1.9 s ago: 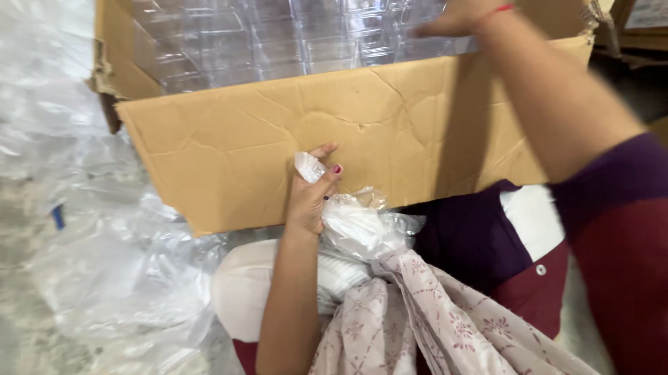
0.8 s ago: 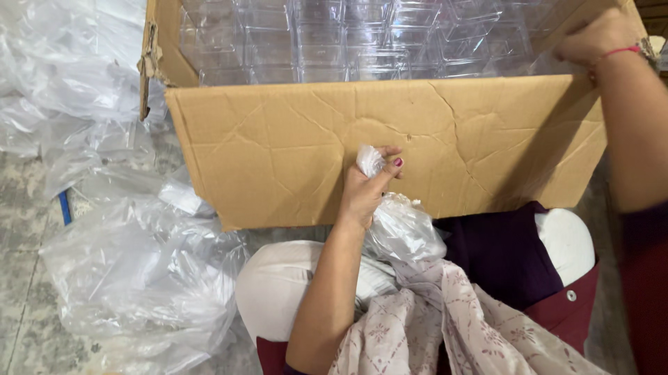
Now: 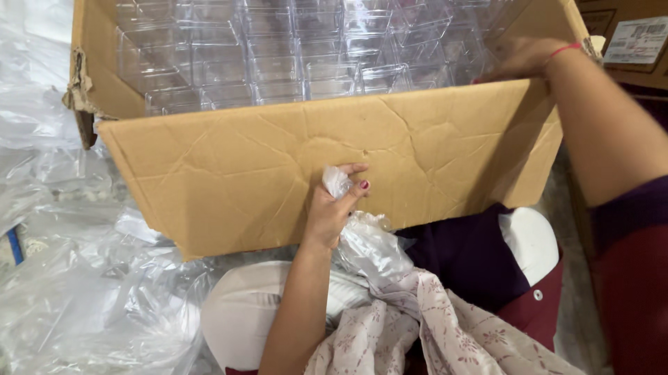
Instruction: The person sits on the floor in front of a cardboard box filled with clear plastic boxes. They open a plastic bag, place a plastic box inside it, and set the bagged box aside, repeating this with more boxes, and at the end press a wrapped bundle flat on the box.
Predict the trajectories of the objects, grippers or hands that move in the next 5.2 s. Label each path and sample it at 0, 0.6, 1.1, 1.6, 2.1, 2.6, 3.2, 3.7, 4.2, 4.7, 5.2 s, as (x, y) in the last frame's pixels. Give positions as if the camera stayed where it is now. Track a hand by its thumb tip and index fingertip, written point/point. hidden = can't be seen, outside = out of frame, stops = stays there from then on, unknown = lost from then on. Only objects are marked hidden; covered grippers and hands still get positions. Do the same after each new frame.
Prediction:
bunch of clear plastic bags: (367, 242) (366, 242) (364, 242) (367, 243) (368, 251) (368, 258) (371, 263) (373, 272) stops
clear plastic box: hidden hidden (319, 175) (340, 177) (358, 203) (366, 199) (376, 212) (379, 218) (384, 222) (383, 223) (374, 226)
clear plastic lid: hidden hidden hidden hidden (394, 113) (412, 175) (414, 193) (401, 207) (400, 214) (399, 217) (387, 220)
large cardboard box: (339, 130) (358, 127) stops
left hand: (366, 187)/(364, 170) (367, 189)/(366, 165) (297, 205)/(328, 148) (309, 200)/(343, 145) (324, 224)/(360, 150) (343, 214)/(365, 162) (365, 221)/(373, 174) (381, 228)/(376, 176) (388, 232)/(374, 179) (387, 240)/(368, 184) (377, 239)/(368, 185)
right hand: (476, 85)/(494, 49) (551, 33)/(555, 13) (362, 78)/(364, 73) (385, 84)/(377, 67) (389, 137)/(385, 81) (421, 175)/(383, 127) (421, 197)/(384, 147) (406, 219)/(370, 173) (410, 225)/(369, 184) (412, 229)/(374, 184) (397, 239)/(363, 189)

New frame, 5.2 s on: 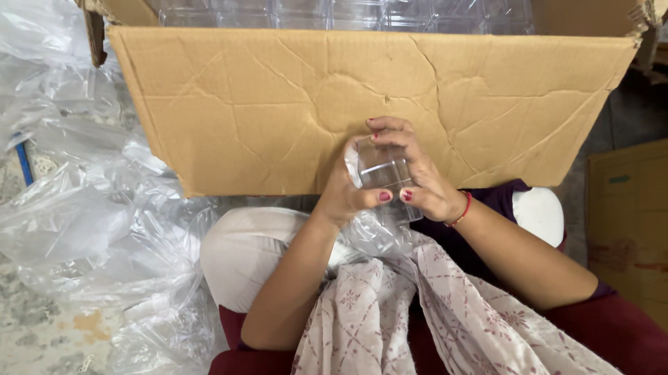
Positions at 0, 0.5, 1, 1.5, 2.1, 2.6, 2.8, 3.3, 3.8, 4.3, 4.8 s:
bunch of clear plastic bags: (378, 229) (381, 239) (374, 215) (386, 191) (387, 180) (390, 177) (392, 180) (392, 183) (384, 187) (301, 94) (317, 170)
clear plastic box: (385, 177) (398, 171) outside (375, 4) hidden hidden hidden hidden hidden hidden hidden
clear plastic lid: (398, 175) (412, 171) hidden hidden hidden hidden hidden hidden hidden hidden hidden
clear plastic bag: hidden hidden hidden hidden hidden hidden hidden hidden (423, 150) (392, 48) (391, 136)
left hand: (385, 193)/(382, 140) (347, 148)/(390, 137) (384, 151)/(380, 133) (373, 143)/(375, 123) (363, 130)/(373, 112) (371, 135)/(374, 118) (380, 131)/(374, 118) (373, 123)/(371, 120) (318, 113)/(329, 137) outside (330, 61)/(340, 60)
right hand: (407, 194)/(378, 140) (401, 212)/(386, 131) (370, 24)/outside unknown

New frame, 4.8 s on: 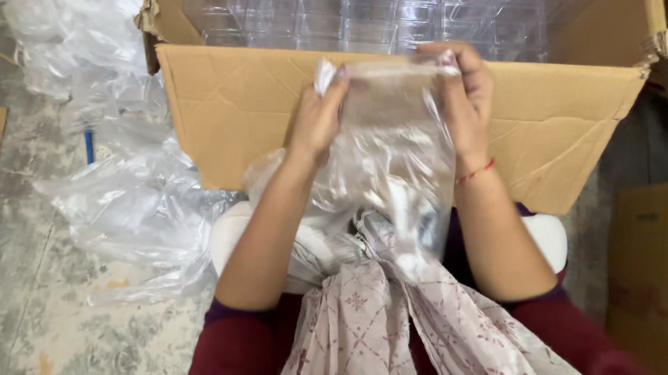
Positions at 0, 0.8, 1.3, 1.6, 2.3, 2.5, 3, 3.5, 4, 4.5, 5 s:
bunch of clear plastic bags: (324, 177) (85, 208) (259, 143) (350, 158) (366, 187) (365, 189) (375, 192) (379, 197) (368, 203) (225, 84) (271, 154)
clear plastic bag: (395, 151) (124, 265) (162, 312) (162, 312) (162, 312) (162, 312) (162, 312) (162, 312) (162, 312) hidden hidden
clear plastic bag: hidden hidden hidden hidden hidden hidden hidden hidden (398, 194) (377, 34) (422, 50)
left hand: (341, 80)/(352, 80) (91, 190)/(96, 190) (262, 119)/(259, 90) (330, 98)/(342, 69) (354, 154)/(346, 142) (358, 157)/(347, 141) (362, 149)/(356, 133) (359, 146)/(360, 138) (323, 153)/(325, 155) (354, 30)/(347, 35) unknown
right hand: (445, 70)/(426, 66) (372, 57)/(374, 12) unknown

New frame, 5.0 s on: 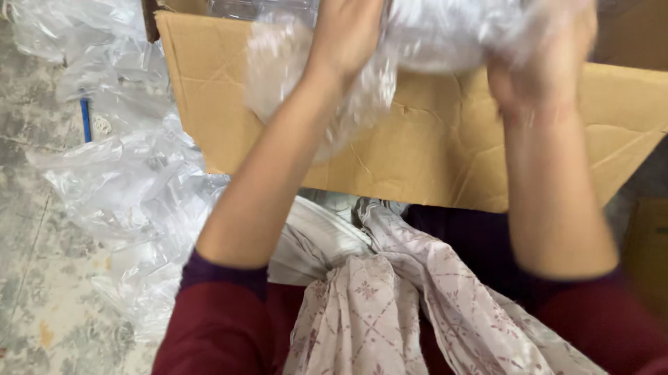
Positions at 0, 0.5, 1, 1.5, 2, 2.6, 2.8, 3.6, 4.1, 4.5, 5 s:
bunch of clear plastic bags: (279, 137) (329, 222) (47, 250) (26, 267) (278, 121) (273, 140) (272, 145) (279, 144) (280, 145) (279, 144) (274, 146)
large cardboard box: (412, 94) (412, 94) (412, 94) (412, 94) (413, 69) (401, 72) (406, 78) (408, 58) (411, 57) (399, 63) (406, 63)
clear plastic bag: (454, 31) (423, 221) (155, 248) (168, 208) hidden hidden hidden hidden hidden hidden hidden
right hand: outside/(524, 7) (420, 196)/(405, 187) (426, 215)/(411, 195) (444, 195)/(432, 186) (538, 121)/(571, 34) (575, 75)/(611, 94) (572, 89)/(600, 106) outside (504, 40)/(566, 45) (530, 39)/(553, 50) outside/(465, 3)

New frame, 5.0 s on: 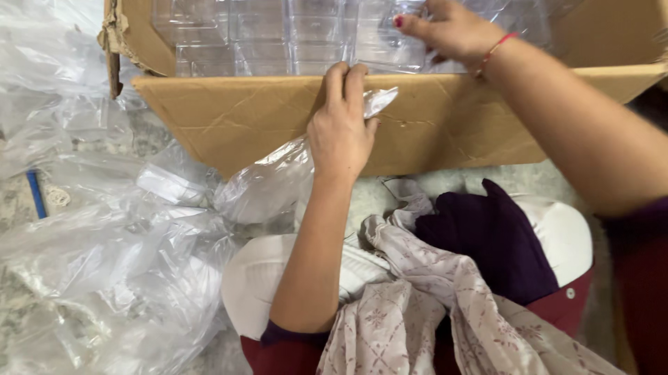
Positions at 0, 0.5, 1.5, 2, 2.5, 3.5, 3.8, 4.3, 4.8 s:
bunch of clear plastic bags: (266, 182) (263, 176) (266, 166) (400, 165) (415, 201) (339, 120) (342, 141) (270, 209) (27, 220)
large cardboard box: (381, 81) (373, 79) (388, 80) (425, 115) stops
clear plastic bag: hidden hidden hidden hidden hidden (420, 99) (514, 91) (361, 315) (113, 278)
left hand: (375, 118)/(361, 68) (377, 123)/(364, 70) (378, 113)/(361, 60) (367, 124)/(379, 82) (402, 148)/(387, 102) outside outside (297, 170)/(302, 163) (29, 177)/(39, 176)
right hand: (418, 16)/(422, 20) (436, 65)/(456, 81) outside (422, 145)/(421, 132) (462, 136)/(460, 123) outside outside (413, 189)/(381, 192) (398, 198)/(380, 195)

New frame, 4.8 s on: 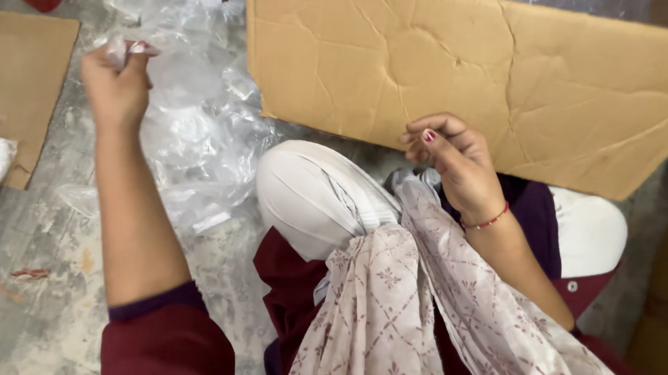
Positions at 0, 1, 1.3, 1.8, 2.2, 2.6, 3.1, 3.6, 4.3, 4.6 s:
bunch of clear plastic bags: (141, 78) (437, 146) (442, 143) (434, 144) (433, 138) (445, 139) (431, 74) (455, 47) (295, 158) (192, 131)
clear plastic bag: (183, 146) (190, 184) (190, 184) (190, 184) (190, 184) (190, 184) hidden hidden hidden hidden
left hand: (151, 46)/(157, 47) (451, 108)/(456, 75) (441, 107)/(436, 82) (429, 103)/(422, 84) (424, 99)/(419, 81) (412, 90)/(426, 100) outside outside (240, 86)/(247, 76) (119, 72)/(114, 62)
right hand: (428, 135)/(412, 130) (467, 134)/(480, 117) (496, 106)/(503, 99) (511, 103)/(516, 100) (510, 97)/(520, 96) (524, 81)/(507, 113) outside outside (445, 122)/(424, 106) (453, 108)/(439, 104)

